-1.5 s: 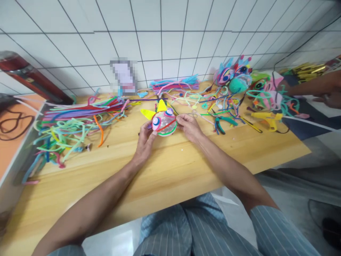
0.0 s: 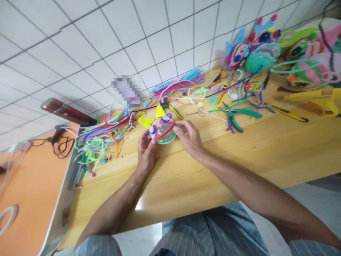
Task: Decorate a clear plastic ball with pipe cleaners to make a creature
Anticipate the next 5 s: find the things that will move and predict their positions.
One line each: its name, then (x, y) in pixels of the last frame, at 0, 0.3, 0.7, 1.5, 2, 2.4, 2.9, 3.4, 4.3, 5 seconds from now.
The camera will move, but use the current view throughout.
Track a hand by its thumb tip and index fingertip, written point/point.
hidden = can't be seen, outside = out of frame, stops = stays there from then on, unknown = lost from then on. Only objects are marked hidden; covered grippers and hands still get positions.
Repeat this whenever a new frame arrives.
left hand: (154, 140)/(150, 130) (157, 141)/(153, 130) (159, 141)/(155, 130) (162, 144)/(156, 129) (161, 144)/(156, 129) (161, 145)/(155, 129) (159, 143)/(155, 129) (162, 145)/(156, 129) stops
right hand: (172, 127)/(173, 127) (169, 131)/(175, 129) (170, 130)/(177, 129) (174, 129)/(179, 127) (174, 130)/(179, 127) (174, 130)/(179, 127) (173, 131)/(178, 127) (165, 139)/(174, 127) stops

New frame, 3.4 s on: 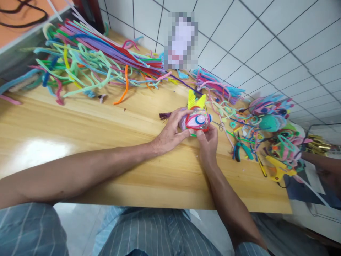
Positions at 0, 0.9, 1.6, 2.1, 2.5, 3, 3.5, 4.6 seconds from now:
left hand: (196, 133)/(194, 113) (194, 133)/(196, 114) (193, 131)/(196, 115) (191, 131)/(194, 112) (189, 131)/(192, 113) (187, 132)/(191, 112) (191, 136)/(194, 113) unknown
right hand: (198, 130)/(203, 123) (199, 130)/(204, 122) (198, 129)/(204, 123) (202, 128)/(203, 123) (197, 128)/(203, 121) (194, 128)/(203, 120) (192, 129)/(203, 120) (197, 126)/(208, 116)

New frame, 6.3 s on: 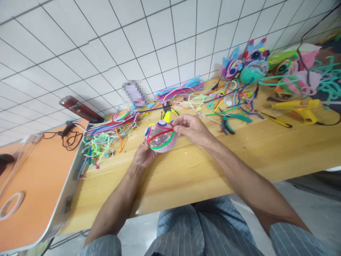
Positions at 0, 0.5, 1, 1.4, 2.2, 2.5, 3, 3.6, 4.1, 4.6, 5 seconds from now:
clear plastic ball creature with yellow ears: (161, 137) (159, 138) (157, 139) (157, 140) (159, 138) (164, 132) (164, 129) (150, 129) stops
short red pipe cleaner: (160, 133) (159, 138) (158, 140) (158, 142) (160, 140) (166, 135) (173, 130) (179, 123) (183, 149) (191, 138) (188, 143)
left hand: (149, 143)/(155, 130) (147, 146)/(150, 130) (145, 147)/(145, 129) (145, 147)/(145, 129) (148, 145)/(148, 128) (155, 140)/(153, 126) (161, 136)/(155, 123) (146, 127)/(140, 121) (184, 144)/(187, 144) (182, 143)/(188, 144) (190, 141)/(191, 142)
right hand: (173, 130)/(173, 125) (172, 133)/(173, 127) (173, 133)/(172, 129) (173, 134)/(172, 130) (174, 133)/(172, 128) (177, 128)/(173, 122) (185, 123)/(180, 123) (194, 115)/(192, 116) (189, 137)/(189, 137) (203, 130)/(200, 128) (232, 109)/(232, 112)

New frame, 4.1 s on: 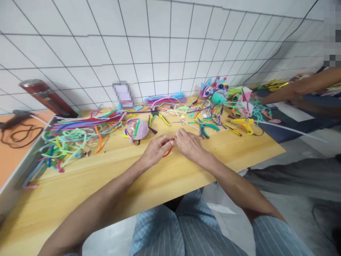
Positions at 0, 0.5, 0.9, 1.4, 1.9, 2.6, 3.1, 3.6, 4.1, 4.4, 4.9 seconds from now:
short red pipe cleaner: (170, 149) (176, 140) (175, 142) (172, 139) (167, 142) (161, 135) (159, 122) (163, 127) stops
green-handled pliers: (206, 128) (206, 128) (206, 128) (206, 128) (206, 128) (193, 112) (174, 126) stops
short green pipe cleaner: (193, 123) (193, 123) (193, 123) (192, 111) (181, 119) stops
left hand: (172, 142)/(174, 144) (168, 144)/(173, 145) (177, 140)/(177, 142) (173, 138)/(173, 139) (173, 134)/(173, 136) (167, 125)/(166, 129) (160, 123)/(163, 124) (164, 128)/(167, 134) (167, 130)/(169, 135) stops
right hand: (176, 138)/(175, 139) (186, 133)/(184, 132) (207, 120)/(207, 123) (202, 110)/(203, 113) (203, 132)/(207, 124) (203, 108)/(187, 113) (177, 136)/(174, 121) (176, 138)/(173, 121) stops

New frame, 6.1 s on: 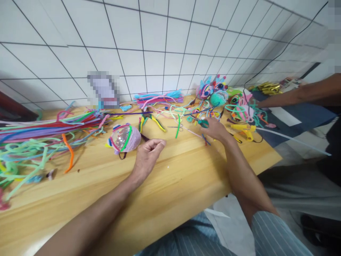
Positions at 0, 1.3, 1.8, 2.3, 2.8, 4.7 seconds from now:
clear plastic ball creature with yellow ears: (125, 139) (125, 139) (125, 139) (125, 139) (125, 139) (146, 137)
short red pipe cleaner: hidden (174, 143) (174, 144) (173, 154) (171, 163) (188, 135)
green-handled pliers: (201, 122) (205, 130) stops
left hand: (168, 141)/(166, 145) (159, 132)/(155, 136) (169, 138)/(165, 140) (176, 149)/(168, 160) (168, 164)/(161, 174) (153, 148)/(138, 129)
right hand: (201, 129)/(201, 125) (192, 153)/(194, 153) (186, 134)/(188, 134) (173, 153)/(171, 158) (178, 155)/(175, 157) (237, 128)/(250, 131)

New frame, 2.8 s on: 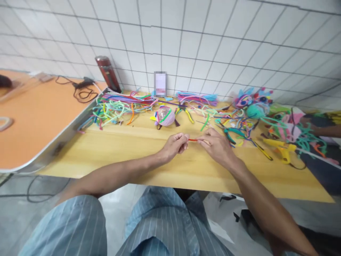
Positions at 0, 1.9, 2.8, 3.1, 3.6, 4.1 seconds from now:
clear plastic ball creature with yellow ears: (165, 116) (178, 122) (182, 125) (182, 125) (185, 117) (183, 116)
short red pipe cleaner: (193, 140) (213, 131) hidden hidden hidden hidden
yellow hot glue gun: (281, 149) (278, 142) (205, 120) (206, 121) (206, 121) (200, 124)
left hand: (192, 135)/(183, 145) (181, 131)/(174, 115) (186, 135)/(179, 116) (183, 135)/(179, 116) (187, 127)/(182, 109) (187, 127)/(181, 109)
right hand: (200, 140)/(196, 141) (269, 140)/(286, 149) (200, 125)/(202, 131) (200, 126)/(202, 132) (198, 125)/(197, 127) (197, 127)/(197, 130)

